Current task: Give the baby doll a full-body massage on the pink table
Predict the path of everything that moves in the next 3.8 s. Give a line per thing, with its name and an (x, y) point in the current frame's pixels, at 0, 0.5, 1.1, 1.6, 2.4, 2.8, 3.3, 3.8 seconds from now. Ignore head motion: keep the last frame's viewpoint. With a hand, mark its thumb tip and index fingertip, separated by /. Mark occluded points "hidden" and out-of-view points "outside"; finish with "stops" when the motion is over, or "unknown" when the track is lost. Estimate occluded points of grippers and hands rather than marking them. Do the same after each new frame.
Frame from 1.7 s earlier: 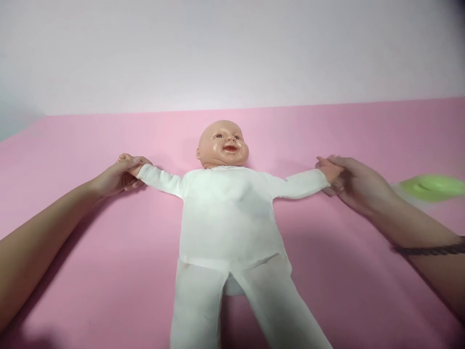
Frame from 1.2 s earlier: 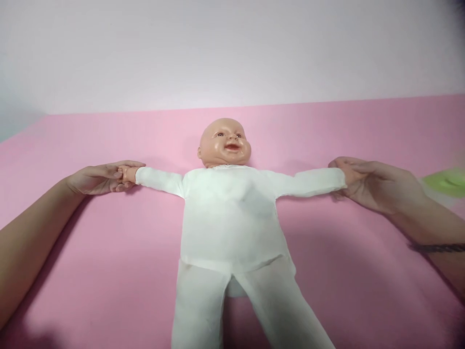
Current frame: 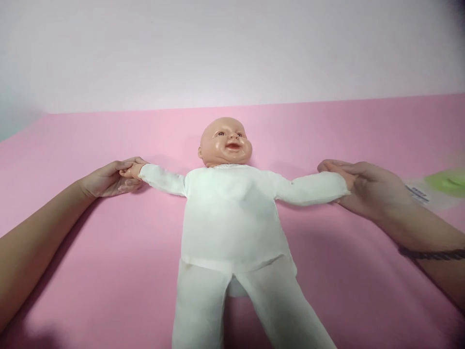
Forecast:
left hand: (136, 163)/(141, 168) (138, 166)/(138, 172) (135, 164)/(139, 170) (136, 153)/(140, 159) (131, 162)/(140, 165) (132, 163)/(140, 164) (135, 160)/(138, 169) (131, 162)/(139, 168)
right hand: (333, 166)/(342, 179) (338, 166)/(345, 176) (339, 165)/(345, 177) (338, 167)/(339, 177) (342, 158)/(335, 159) (334, 160)/(327, 164) unknown

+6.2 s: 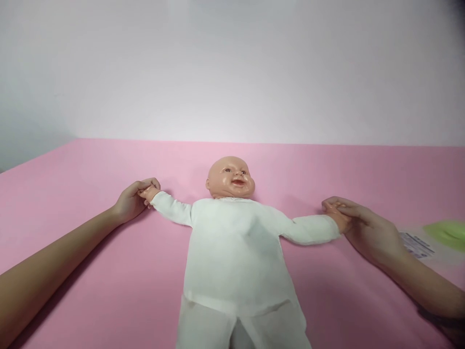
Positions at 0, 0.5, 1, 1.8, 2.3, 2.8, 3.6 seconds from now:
left hand: (154, 186)/(155, 193) (150, 188)/(155, 195) (152, 188)/(152, 197) (151, 187)/(152, 196) (154, 187)/(153, 196) (154, 185)/(157, 192) (176, 173)/(178, 180)
right hand: (335, 208)/(328, 210) (337, 211)/(330, 209) (335, 210)/(329, 208) (336, 210)/(327, 209) (334, 211)/(329, 209) (333, 206)/(329, 206) (307, 178)/(300, 176)

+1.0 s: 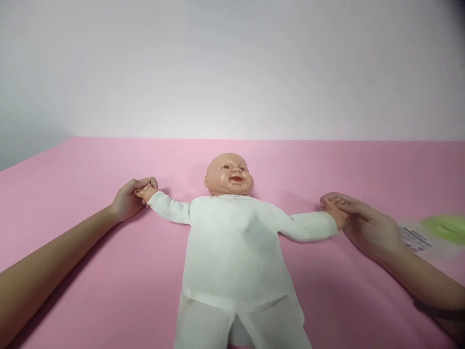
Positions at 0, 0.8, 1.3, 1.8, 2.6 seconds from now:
left hand: (149, 186)/(150, 195) (148, 185)/(150, 194) (151, 185)/(151, 194) (151, 183)/(154, 190) (174, 170)/(176, 178)
right hand: (333, 206)/(327, 204) (334, 206)/(325, 204) (332, 207)/(327, 205) (331, 202)/(327, 202) (305, 174)/(298, 172)

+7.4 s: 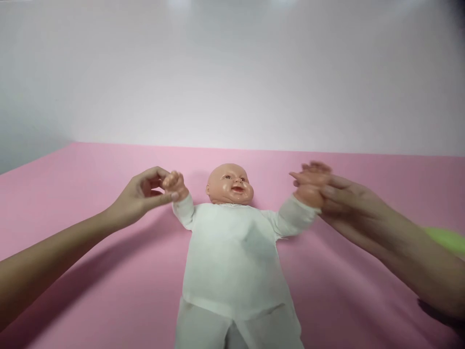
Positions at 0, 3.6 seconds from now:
right hand: (316, 185)/(304, 179) (297, 278)/(292, 259)

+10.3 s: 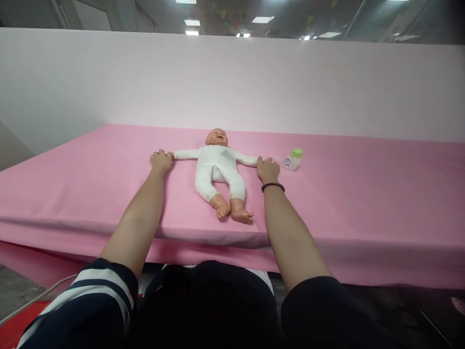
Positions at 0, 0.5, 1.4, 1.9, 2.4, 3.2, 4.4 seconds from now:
left hand: (168, 153)/(162, 154) (168, 157)/(162, 158) (173, 164)/(165, 159) (173, 161)/(166, 152) unknown

